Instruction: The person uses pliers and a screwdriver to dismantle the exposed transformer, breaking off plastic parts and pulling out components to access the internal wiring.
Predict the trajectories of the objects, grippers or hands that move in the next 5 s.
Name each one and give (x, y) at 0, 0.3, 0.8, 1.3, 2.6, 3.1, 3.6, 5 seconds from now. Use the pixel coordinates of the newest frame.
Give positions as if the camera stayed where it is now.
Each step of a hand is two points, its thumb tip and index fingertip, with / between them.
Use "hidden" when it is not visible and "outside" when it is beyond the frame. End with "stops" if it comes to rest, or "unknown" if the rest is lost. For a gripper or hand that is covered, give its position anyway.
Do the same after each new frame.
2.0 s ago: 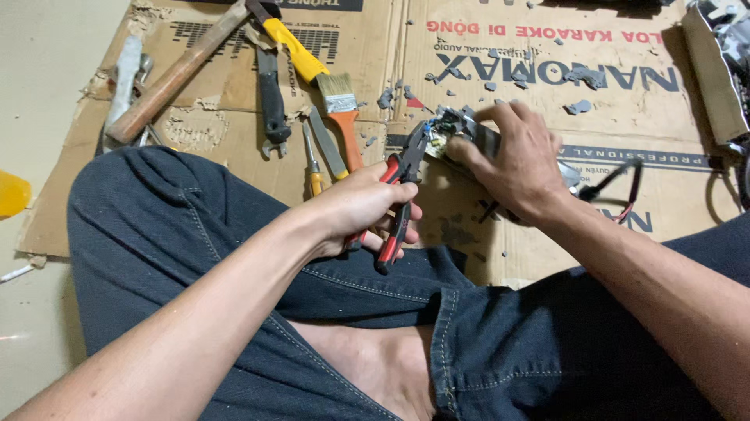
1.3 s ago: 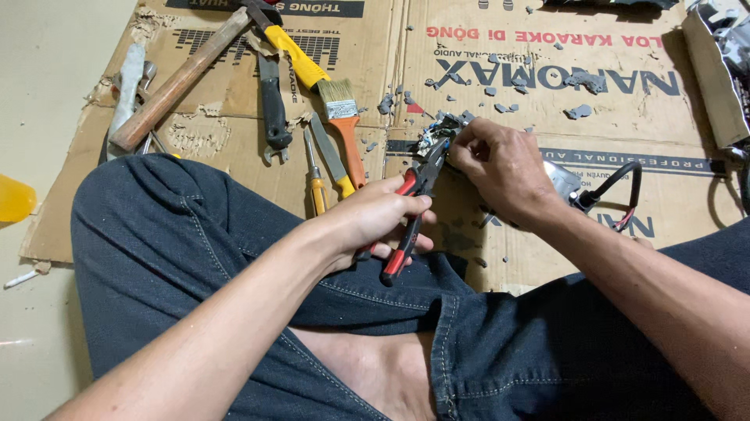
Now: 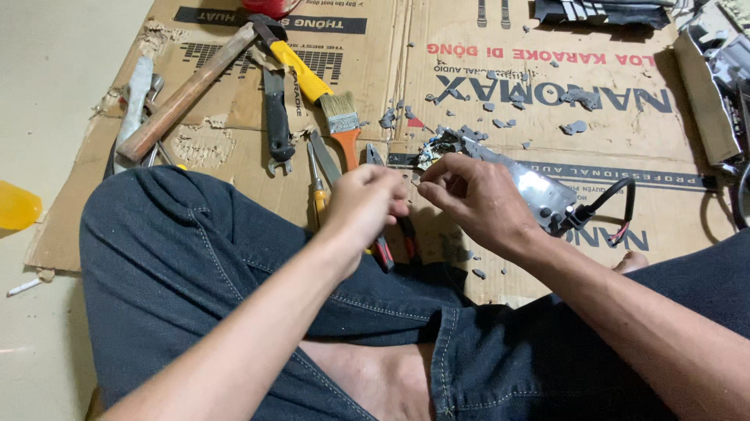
red and black pliers: (377, 167) (377, 167) (377, 167) (385, 181) (343, 128) (370, 156) (361, 143) (358, 178)
gray transformer unit with cable: (525, 187) (525, 187) (525, 187) (501, 175) (486, 179) (488, 179) (487, 179) (474, 188)
left hand: (395, 181)/(398, 180) (353, 166)/(358, 167) (251, 17)/(267, 37) (413, 227)/(365, 194) (358, 181)/(369, 130) (370, 194)/(393, 156) (373, 187)/(375, 157) (329, 183)/(346, 163)
right hand: (427, 191)/(425, 183) (431, 181)/(429, 183) (435, 173)/(443, 188) (463, 194)/(481, 147) (466, 208)/(487, 162) (454, 210)/(482, 160) (456, 209)/(481, 162) (453, 220)/(466, 170)

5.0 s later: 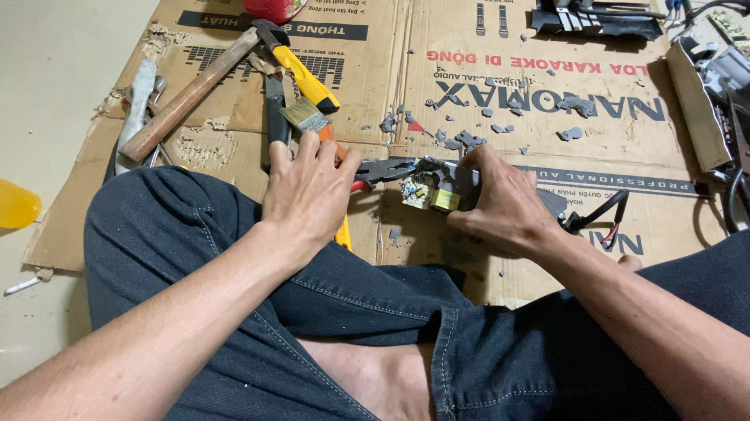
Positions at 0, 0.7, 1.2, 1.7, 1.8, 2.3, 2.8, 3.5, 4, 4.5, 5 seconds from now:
red and black pliers: (361, 178) (368, 175) (387, 179) (382, 187) (382, 175) (395, 179) (423, 190) (361, 168) (381, 165) stops
gray transformer unit with cable: (473, 189) (469, 183) (485, 170) (478, 171) (487, 158) (489, 171) (526, 190) (526, 190) (526, 190) (526, 190) (482, 175)
tiny blue electronic component: hidden hidden hidden hidden hidden (419, 128) (452, 152) (407, 185) (381, 203) hidden hidden
left hand: (329, 185)/(347, 166) (348, 210)/(348, 194) (370, 207)/(386, 212) (370, 222)/(387, 215) (377, 209)/(408, 192) (381, 218)/(397, 210) (402, 230)/(407, 236) (368, 186)/(351, 183) (371, 162)/(397, 174) (272, 18)/(286, 33) (393, 197)/(351, 170)
right hand: (452, 223)/(465, 174) (449, 217)/(463, 165) (449, 197)/(478, 146) (450, 198)/(469, 146) (464, 185)/(484, 142) (445, 158)/(457, 142) (453, 159)/(448, 152) (442, 182)/(438, 190) (421, 189)/(423, 177) (446, 175)/(450, 174) (445, 200)/(476, 155)

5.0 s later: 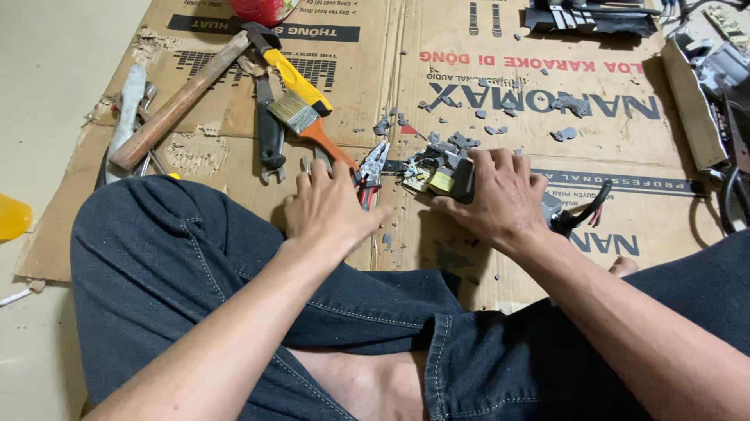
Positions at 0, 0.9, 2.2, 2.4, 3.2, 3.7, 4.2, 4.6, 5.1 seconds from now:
red and black pliers: (368, 178) (344, 179) (366, 185) (366, 187) (412, 187) (411, 189) (383, 203) (391, 201) (393, 193)
gray transformer unit with cable: (471, 184) (474, 193) (450, 197) (448, 196) (473, 181) (469, 186) (454, 194) (452, 196) (446, 197)
left hand: (387, 202)/(344, 174) (320, 198)/(323, 183) (356, 199)/(340, 177) (355, 201)/(338, 176) (422, 180)/(424, 214) (420, 182)/(438, 215) (395, 197)/(412, 224) (398, 189)/(417, 216) (409, 196)/(414, 226)
right hand: (439, 204)/(470, 158) (457, 215)/(480, 174) (449, 219)/(466, 177) (446, 220)/(463, 177) (444, 207)/(483, 162) (436, 208)/(469, 166) (433, 215)/(450, 170) (431, 223)/(445, 175) (431, 226)/(447, 176)

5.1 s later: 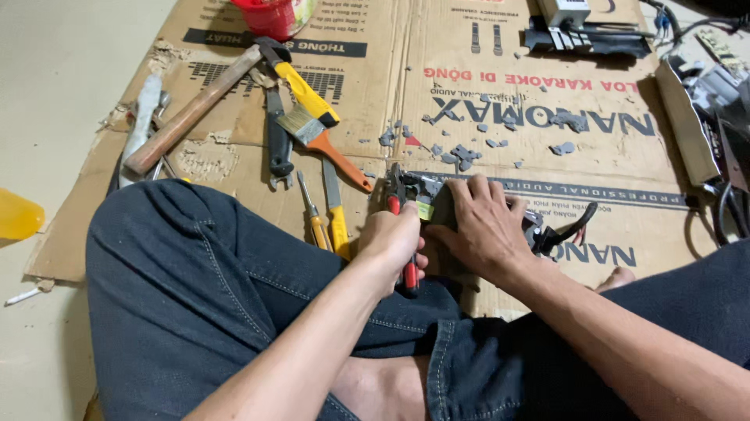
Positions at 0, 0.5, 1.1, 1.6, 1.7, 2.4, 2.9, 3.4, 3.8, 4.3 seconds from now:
red and black pliers: (397, 202) (399, 214) (403, 214) (396, 190) (404, 197) (425, 208) (367, 181) (341, 196) stops
gray transformer unit with cable: (450, 206) (453, 208) (457, 204) (468, 198) (502, 211) stops
small blue component with gray coating: hidden hidden hidden hidden hidden (462, 163) (464, 160) (414, 206) (409, 216) (409, 217)
left hand: (413, 207)/(417, 235) (419, 213)/(426, 242) (417, 211)/(430, 235) (412, 205)/(409, 234) (421, 215)/(413, 239) (431, 225)/(426, 246) (378, 187)/(375, 186) (410, 207)/(413, 210) (403, 223)/(408, 239) (404, 228)/(407, 242)
right hand: (433, 236)/(450, 188) (432, 228)/(448, 186) (435, 217)/(462, 188) (452, 199)/(467, 166) (458, 166)/(457, 149) (460, 168)/(458, 165) (468, 160)/(463, 161) (413, 217)/(412, 222) (415, 224)/(408, 207) (414, 226)/(414, 221)

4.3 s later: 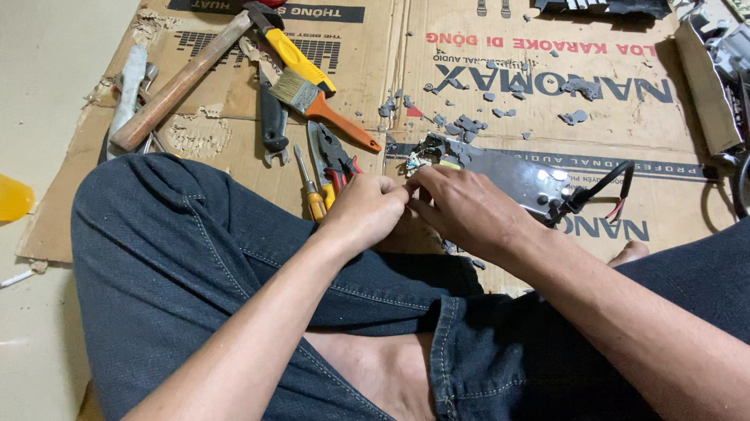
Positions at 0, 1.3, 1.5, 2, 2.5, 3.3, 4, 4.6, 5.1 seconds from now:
red and black pliers: (337, 165) (337, 165) (337, 165) (337, 165) (327, 154) (362, 157) (401, 146) (416, 162) (419, 166)
small blue component with gray coating: (409, 188) (414, 186) (414, 185) (408, 180) hidden hidden hidden (467, 128) (470, 126)
left hand: (404, 200)/(408, 216) (409, 201)/(414, 218) (410, 192)/(416, 202) (406, 185)/(414, 199) (392, 193)/(344, 153) (380, 193)/(346, 172) (395, 190)/(396, 144) (399, 199)/(408, 160) (401, 199)/(414, 164)
right hand: (415, 199)/(415, 193) (418, 204)/(421, 212) (420, 197)/(423, 199) (402, 187)/(402, 179) (424, 182)/(439, 174) (430, 182)/(434, 172) (451, 158)/(452, 154) (467, 133)/(468, 130) (475, 128)/(480, 131)

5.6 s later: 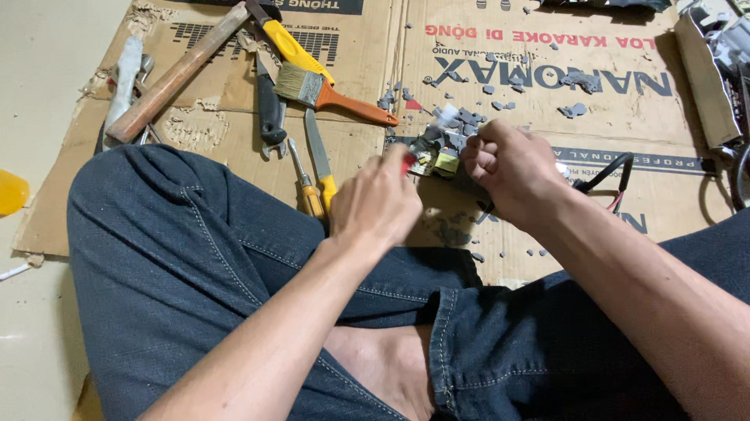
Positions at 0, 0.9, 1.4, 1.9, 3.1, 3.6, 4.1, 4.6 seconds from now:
red and black pliers: (412, 156) (344, 148) (344, 148) (344, 148) (342, 147) (319, 112) stops
gray transformer unit with cable: (455, 159) (455, 159) (455, 159) (455, 159) (481, 167) (499, 170) stops
small blue component with gray coating: (452, 135) (419, 166) (416, 165) (419, 164) hidden hidden hidden hidden
left hand: (399, 188)/(404, 158) (411, 173)/(418, 169) (406, 172)/(415, 162) (409, 170)/(413, 173) (387, 210)/(385, 192) (347, 176)/(346, 154) (341, 196)/(331, 155) (337, 189)/(313, 136)
right hand: (477, 131)/(481, 134) (419, 170)/(420, 165) (414, 171)/(415, 178) (423, 164)/(425, 171) (455, 194)/(459, 142) (443, 190)/(428, 141) (444, 185)/(431, 155) (446, 178)/(444, 138)

